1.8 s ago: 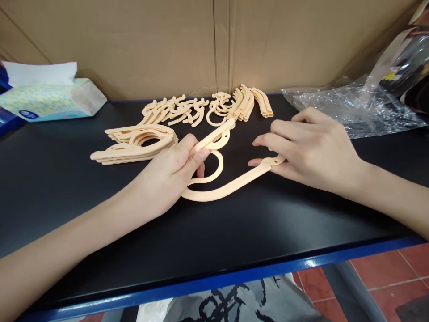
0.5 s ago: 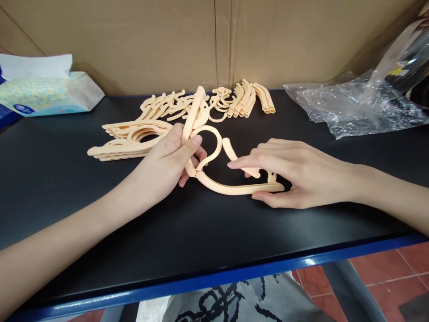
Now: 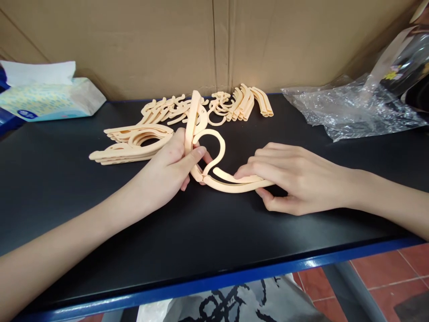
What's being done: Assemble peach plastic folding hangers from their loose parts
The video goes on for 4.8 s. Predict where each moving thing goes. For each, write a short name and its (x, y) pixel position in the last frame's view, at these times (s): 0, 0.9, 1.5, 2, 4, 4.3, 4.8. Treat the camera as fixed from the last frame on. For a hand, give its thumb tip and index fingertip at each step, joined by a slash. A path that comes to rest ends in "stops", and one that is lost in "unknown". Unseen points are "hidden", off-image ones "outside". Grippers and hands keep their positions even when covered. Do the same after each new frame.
assembled peach folding hanger: (209, 157) (227, 153) (236, 159) (224, 128) hidden (125, 126) (123, 127)
left hand: (209, 147)/(204, 154) (225, 158)/(215, 177) (229, 169)/(219, 169) (234, 161)/(225, 169) unknown
right hand: (260, 184)/(240, 181) (257, 155)/(246, 157) (257, 155)/(258, 128) (261, 148)/(248, 156) (247, 162)/(238, 169) stops

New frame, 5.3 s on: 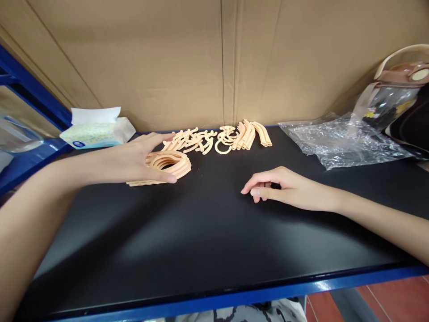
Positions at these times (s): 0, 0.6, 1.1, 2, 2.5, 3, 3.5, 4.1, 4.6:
pair of long peach hanger arms: (263, 133) (263, 133) (260, 134) (244, 179) stops
left hand: (182, 169)/(178, 138) (236, 188)/(234, 170) (233, 179)/(228, 170) (237, 178)/(239, 176) (236, 182)/(237, 179) (236, 160)/(231, 154) (245, 150)/(239, 146) (249, 147)/(244, 143) (248, 148)/(247, 140)
right hand: (251, 193)/(243, 196) (270, 137)/(271, 137) (256, 134)/(263, 129) (252, 184)/(253, 182) (244, 156)/(253, 156) (243, 129)/(247, 123) (255, 123)/(258, 120) (252, 126)/(255, 119) (260, 127)/(261, 125)

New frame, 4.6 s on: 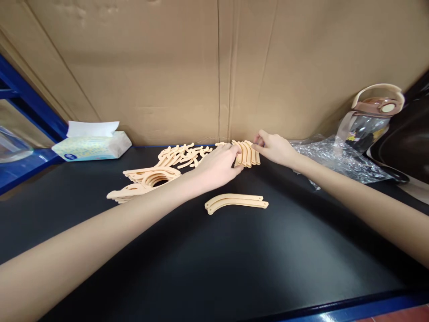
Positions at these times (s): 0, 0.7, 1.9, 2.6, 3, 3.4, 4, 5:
pair of long peach hanger arms: (235, 200) (230, 196) (233, 223) (236, 226) stops
peach hanger hook: (216, 163) (216, 163) (212, 162) (219, 209) stops
left hand: (241, 167)/(241, 159) (217, 200)/(228, 196) (224, 232)/(229, 223) (231, 226)/(229, 216) (231, 226)/(230, 219) (229, 223)/(227, 221) (229, 221)/(228, 220) (228, 218)/(227, 217)
right hand: (254, 146)/(255, 144) (240, 203)/(243, 196) (215, 168)/(218, 169) (222, 190)/(224, 195) (206, 153)/(201, 154) (205, 154)/(201, 154) (204, 152)/(206, 154) (197, 150)/(193, 152)

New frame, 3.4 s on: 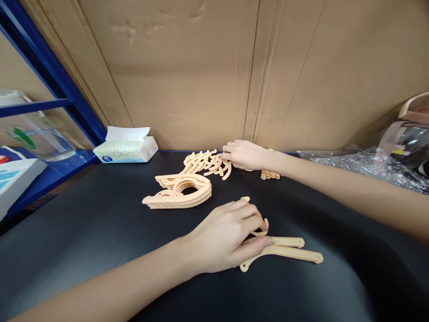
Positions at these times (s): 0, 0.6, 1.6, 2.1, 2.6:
pair of small curved peach hanger clips: hidden (228, 160) (221, 157) (220, 156) (248, 156)
left hand: (273, 242)/(266, 238) (272, 240)/(266, 236) (271, 236)/(265, 232) (267, 227)/(265, 226) (254, 216)/(263, 214)
right hand: (231, 160)/(226, 161) (232, 159)/(232, 161) (223, 156)/(218, 158) (225, 158)/(218, 156) (260, 156)/(251, 153)

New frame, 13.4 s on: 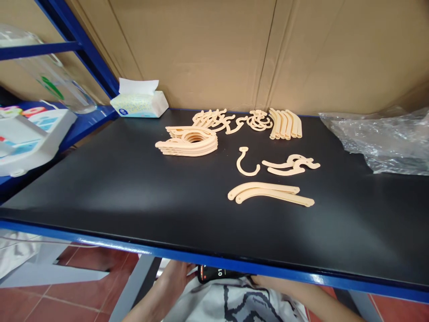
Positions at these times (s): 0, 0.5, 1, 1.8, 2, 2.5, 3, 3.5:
pair of long peach hanger arms: (268, 191) (268, 191) (268, 191) (268, 191) (268, 191) (263, 180) stops
pair of small curved peach hanger clips: (290, 165) (290, 165) (290, 165) (290, 165) (290, 165) (282, 164) (281, 165) (279, 165)

